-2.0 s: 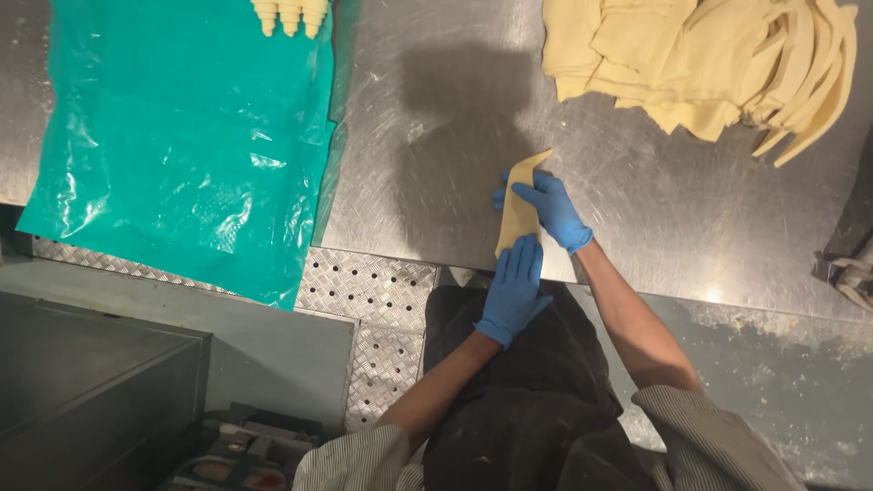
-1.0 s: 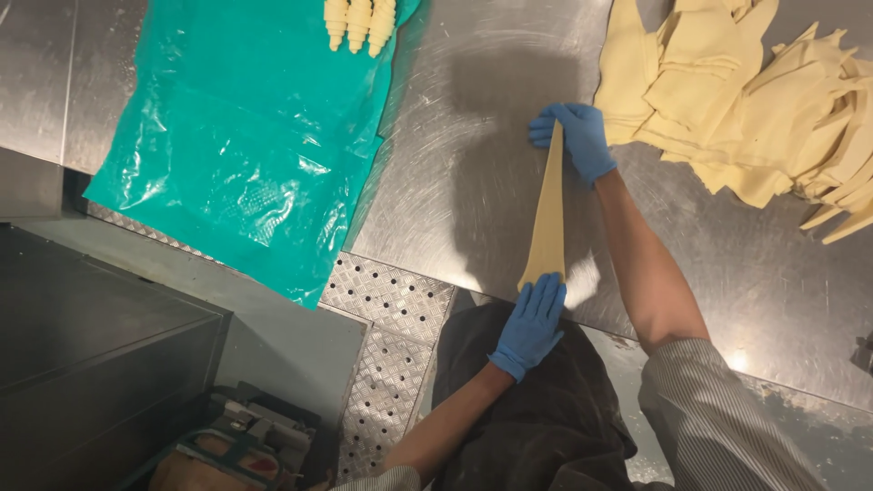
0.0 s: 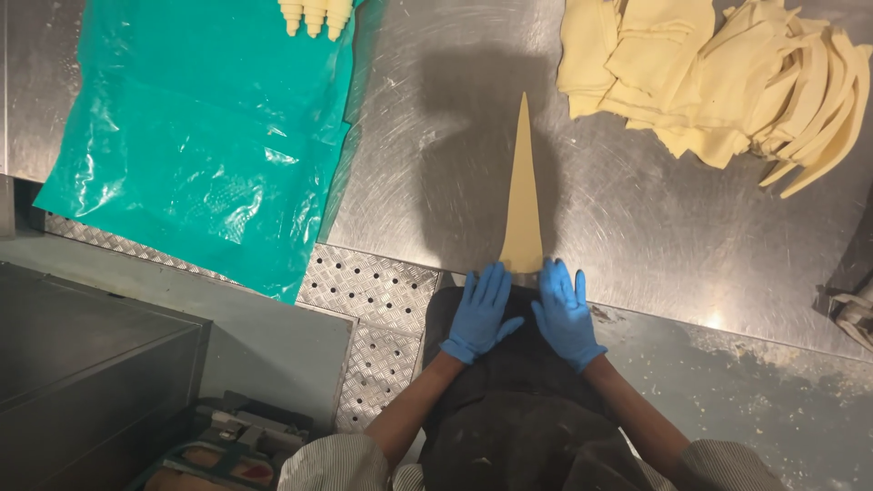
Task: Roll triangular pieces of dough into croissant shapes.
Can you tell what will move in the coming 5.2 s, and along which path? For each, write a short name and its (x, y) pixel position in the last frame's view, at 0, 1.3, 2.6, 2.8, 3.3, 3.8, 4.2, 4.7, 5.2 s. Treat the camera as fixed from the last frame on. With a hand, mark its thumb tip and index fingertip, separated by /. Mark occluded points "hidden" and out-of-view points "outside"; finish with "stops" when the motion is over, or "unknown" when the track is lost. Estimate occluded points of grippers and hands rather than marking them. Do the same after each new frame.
dough triangle for a croissant: (522, 211) (519, 211) (518, 207) (521, 212) (516, 208) (526, 198) (557, 222) (586, 239) (596, 244)
left hand: (523, 318)/(505, 271) (531, 307)/(517, 250) (514, 255)/(513, 232) (512, 249)/(513, 229) (508, 246)/(511, 222) (528, 223)/(529, 181) (537, 216)/(549, 201) (576, 249)/(585, 226) (582, 251)/(589, 223)
right hand: (531, 302)/(540, 268) (522, 289)/(529, 254) (532, 252)/(531, 235) (528, 252)/(531, 232) (525, 242)/(529, 225) (530, 230)/(554, 176) (574, 227)/(562, 181) (602, 247)/(589, 201) (612, 249)/(603, 200)

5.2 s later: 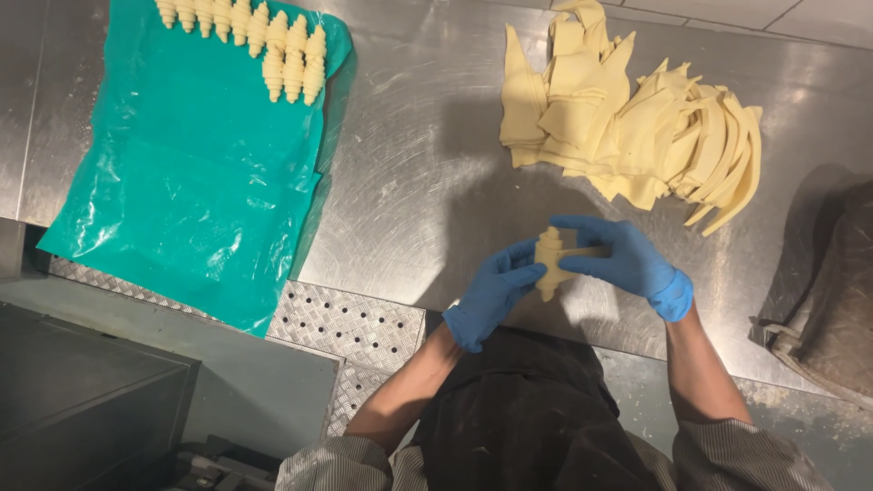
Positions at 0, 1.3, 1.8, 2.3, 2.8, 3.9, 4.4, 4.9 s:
dough triangle for a croissant: (551, 262) (581, 251) (576, 246) (551, 236) (446, 200) (280, 57) stops
left hand: (538, 268)/(546, 244) (566, 264)/(575, 234) (567, 258)/(572, 230) (540, 247)/(548, 222) (451, 216)/(461, 196) (305, 77)/(290, 63) (286, 102)/(252, 89) (527, 283)/(521, 240)
right hand: (564, 266)/(555, 223) (594, 256)/(585, 213) (597, 248)/(586, 208) (574, 232)/(564, 196) (478, 200)/(474, 162) (512, 172)/(517, 158) (594, 240)/(584, 246) (756, 134)/(780, 120)

